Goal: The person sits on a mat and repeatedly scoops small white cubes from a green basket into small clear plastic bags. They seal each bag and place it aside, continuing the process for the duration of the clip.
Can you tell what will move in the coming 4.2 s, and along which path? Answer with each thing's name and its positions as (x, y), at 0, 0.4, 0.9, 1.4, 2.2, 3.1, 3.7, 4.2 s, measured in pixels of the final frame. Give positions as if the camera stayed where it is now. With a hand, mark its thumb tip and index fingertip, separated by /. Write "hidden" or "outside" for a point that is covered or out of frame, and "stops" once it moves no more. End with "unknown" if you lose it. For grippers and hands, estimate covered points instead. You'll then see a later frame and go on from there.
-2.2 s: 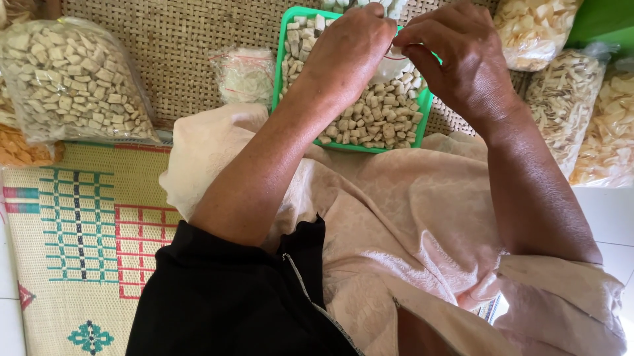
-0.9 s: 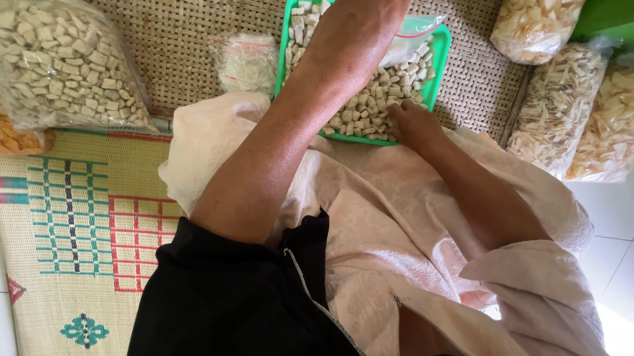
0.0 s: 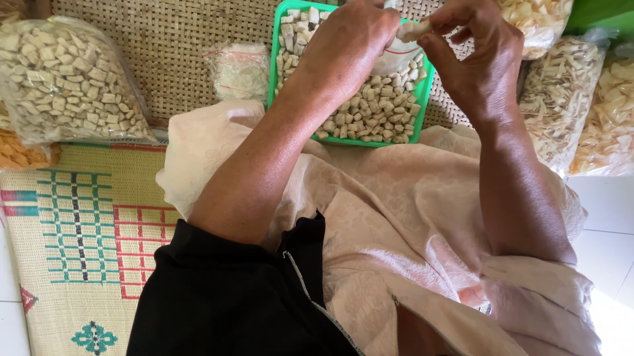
small clear zip bag with red stripe: (398, 53) (402, 55) (408, 45) (406, 43) (408, 41) (394, 26) (401, 30) (396, 25)
small white cubes: hidden hidden hidden hidden hidden hidden (395, 59) (450, 26)
left hand: (361, 42)/(374, 51) (368, 42)/(379, 49) (383, 33)/(388, 36) (373, 36)/(385, 36) (372, 33)/(381, 35) (360, 22)/(360, 27) (363, 30)/(368, 27) (359, 27)/(362, 28)
right hand: (418, 29)/(437, 24) (425, 34)/(420, 26) (413, 52)/(414, 44) (412, 53)/(418, 37) (412, 46)/(417, 34) (368, 111)/(356, 102) (387, 71)/(387, 56) (442, 27)/(451, 11)

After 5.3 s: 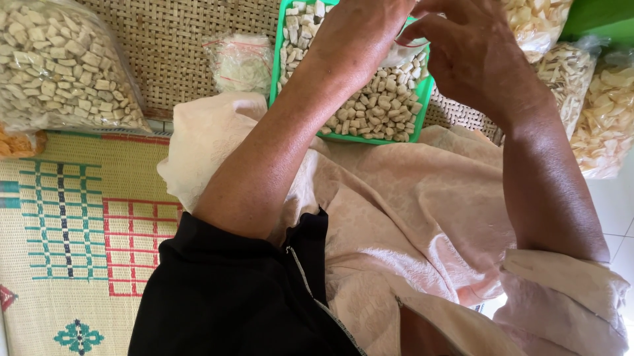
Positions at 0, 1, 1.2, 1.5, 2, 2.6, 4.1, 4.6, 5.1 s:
small clear zip bag with red stripe: (406, 49) (406, 35) (404, 35) (404, 34) (409, 35) (412, 35) (436, 36) (434, 35) (429, 37)
small white cubes: hidden hidden hidden (388, 96) (463, 14) hidden hidden hidden hidden
left hand: (398, 32)/(413, 9) (375, 21)/(396, 16) (376, 20)/(396, 13) (378, 19)/(399, 11) (390, 19)/(409, 10) (383, 32)/(396, 24) (422, 38)/(409, 27) (414, 34)/(406, 25) (413, 29)/(415, 10)
right hand: (446, 41)/(407, 43) (389, 109)/(383, 95) (383, 112)/(377, 99) (390, 105)/(385, 90) (465, 23)/(474, 13) (442, 21)/(439, 8) (419, 38)/(431, 22) (411, 45)/(421, 16) (411, 46)/(418, 26)

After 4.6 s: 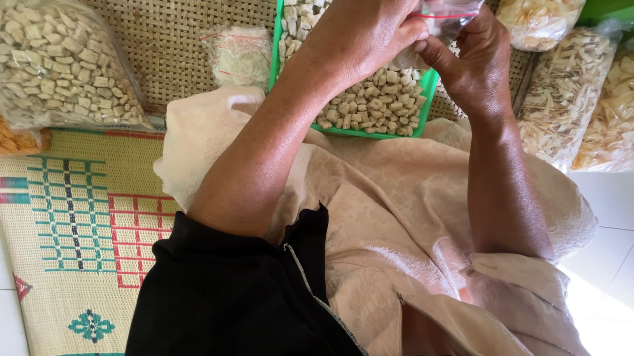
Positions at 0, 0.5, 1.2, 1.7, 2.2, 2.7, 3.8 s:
small clear zip bag with red stripe: (438, 27) (432, 29) (427, 37) (424, 36) (415, 30) (410, 33) (403, 53)
left hand: (417, 26)/(408, 16) (416, 21)/(418, 1) (410, 37)/(422, 30) (410, 21)/(403, 21) (379, 5)/(384, 19) (375, 15)/(380, 16) (377, 34)/(390, 36)
right hand: (413, 39)/(424, 7) (413, 39)/(421, 17) (408, 49)/(414, 25) (419, 48)/(424, 10) (390, 89)/(388, 84) (409, 64)/(417, 55) (423, 21)/(420, 21)

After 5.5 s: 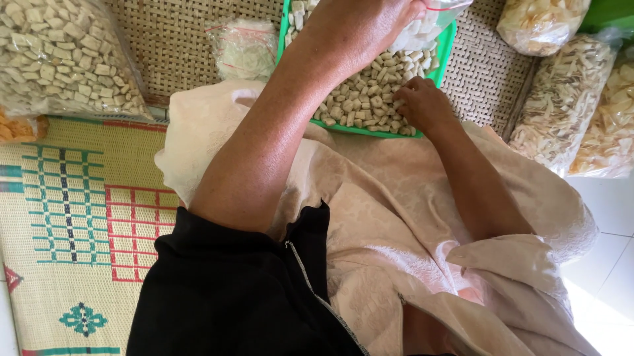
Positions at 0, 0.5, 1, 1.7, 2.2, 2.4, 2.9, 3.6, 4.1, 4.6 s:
small clear zip bag with red stripe: hidden (426, 23) (423, 20) (422, 21) (423, 41) (421, 39) (424, 35) (419, 38) (425, 25) (427, 29)
right hand: (401, 110)/(398, 98) (388, 89)/(388, 74) (368, 82)/(372, 68) (427, 35)/(424, 36) outside outside/(457, 2) (448, 43)/outside outside/(429, 1) outside/(454, 2) (444, 14)/(459, 5)

